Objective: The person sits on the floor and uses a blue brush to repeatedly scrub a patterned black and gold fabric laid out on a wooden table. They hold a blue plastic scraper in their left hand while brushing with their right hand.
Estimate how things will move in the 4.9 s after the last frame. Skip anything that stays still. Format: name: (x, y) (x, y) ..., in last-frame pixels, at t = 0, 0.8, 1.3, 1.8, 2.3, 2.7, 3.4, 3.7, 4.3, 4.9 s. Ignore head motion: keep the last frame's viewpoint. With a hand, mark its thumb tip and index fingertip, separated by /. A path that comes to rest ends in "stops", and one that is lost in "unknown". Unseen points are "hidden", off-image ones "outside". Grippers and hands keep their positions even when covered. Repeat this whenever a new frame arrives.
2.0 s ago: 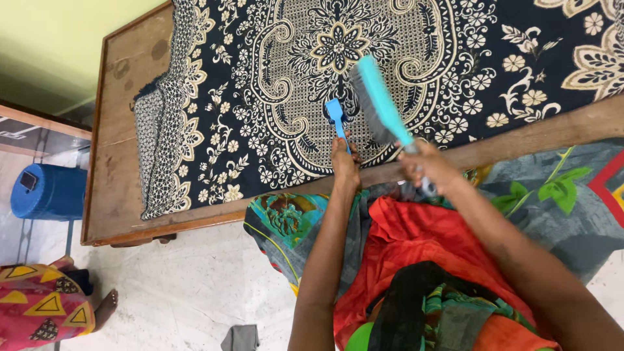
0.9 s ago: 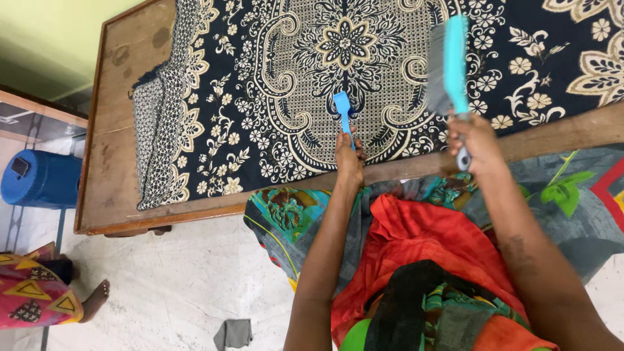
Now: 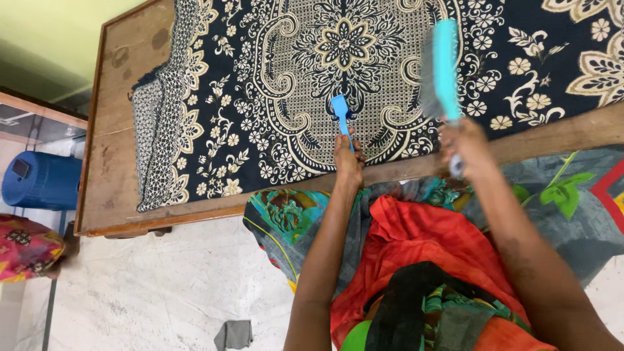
large turquoise brush with grey bristles: (446, 92) (394, 117) (468, 78) (414, 104) (446, 84) (397, 112) (401, 108) (417, 102) (377, 121) (533, 70)
right hand: (442, 130)/(442, 120) (404, 157)/(402, 146) (448, 127)/(455, 111) (421, 142)/(417, 132) (434, 134)/(440, 117) (409, 149)/(402, 141) (407, 155)/(405, 139) (423, 140)/(422, 131) (392, 168)/(392, 148) (493, 108)/(506, 100)

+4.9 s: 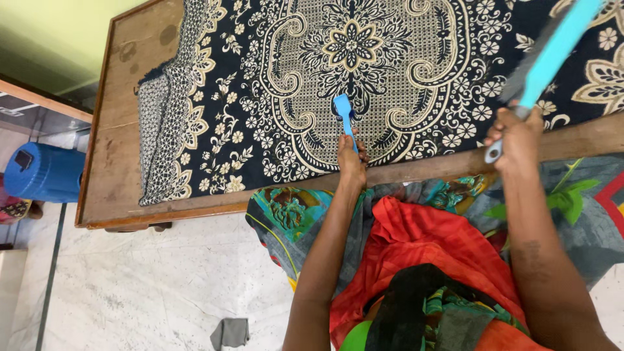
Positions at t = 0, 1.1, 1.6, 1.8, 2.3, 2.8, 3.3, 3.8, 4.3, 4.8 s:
large turquoise brush with grey bristles: (538, 74) (497, 75) (427, 102) (529, 75) (378, 133) (516, 79) (387, 126) (518, 80) (393, 125) (483, 77)
right hand: (497, 111)/(511, 104) (470, 119)/(482, 106) (437, 134)/(430, 129) (497, 111)/(506, 103) (393, 174)/(387, 160) (478, 120)/(493, 111) (400, 165)/(394, 154) (473, 121)/(488, 111) (402, 162)/(398, 150) (452, 128)/(466, 115)

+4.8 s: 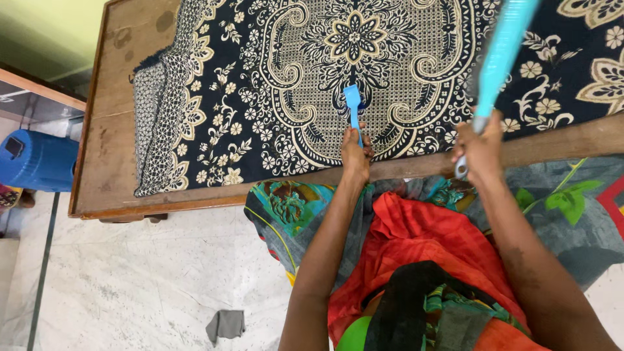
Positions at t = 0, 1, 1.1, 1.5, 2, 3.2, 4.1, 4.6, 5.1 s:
large turquoise brush with grey bristles: (492, 73) (470, 79) (415, 101) (438, 97) (429, 94) (386, 125) (389, 121) (521, 72) (406, 111)
right hand: (458, 125)/(472, 112) (446, 132)/(457, 114) (414, 152)/(414, 136) (440, 133)/(437, 128) (421, 147)/(427, 131) (398, 170)/(395, 156) (399, 165)/(397, 153) (474, 119)/(490, 109) (414, 151)/(413, 142)

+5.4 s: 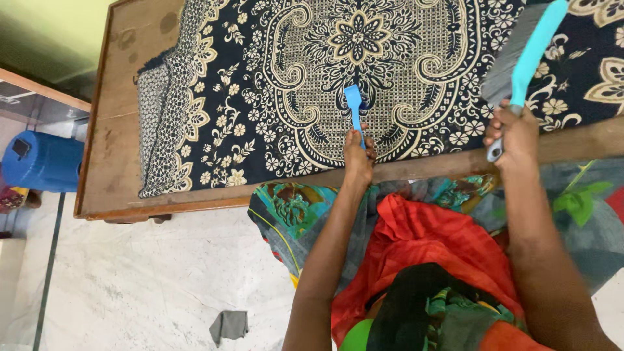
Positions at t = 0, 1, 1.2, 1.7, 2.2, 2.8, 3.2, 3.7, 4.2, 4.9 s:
large turquoise brush with grey bristles: (522, 72) (527, 70) (481, 76) (432, 100) (470, 80) (503, 73) (426, 97) (478, 77) (402, 113) (545, 73)
right hand: (489, 114)/(497, 105) (492, 112)/(505, 105) (451, 129)/(464, 114) (435, 141)/(433, 130) (451, 135)/(461, 115) (484, 114)/(489, 108) (424, 149)/(425, 131) (465, 125)/(470, 112) (413, 161)/(407, 143) (499, 117)/(516, 106)

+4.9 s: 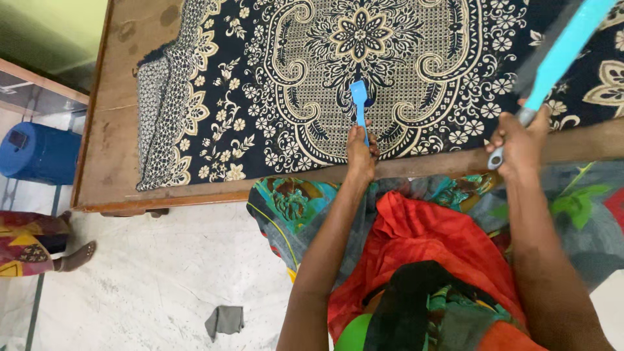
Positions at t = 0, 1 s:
large turquoise brush with grey bristles: (548, 73) (505, 75)
right hand: (501, 116)/(518, 105) (470, 126)/(481, 112)

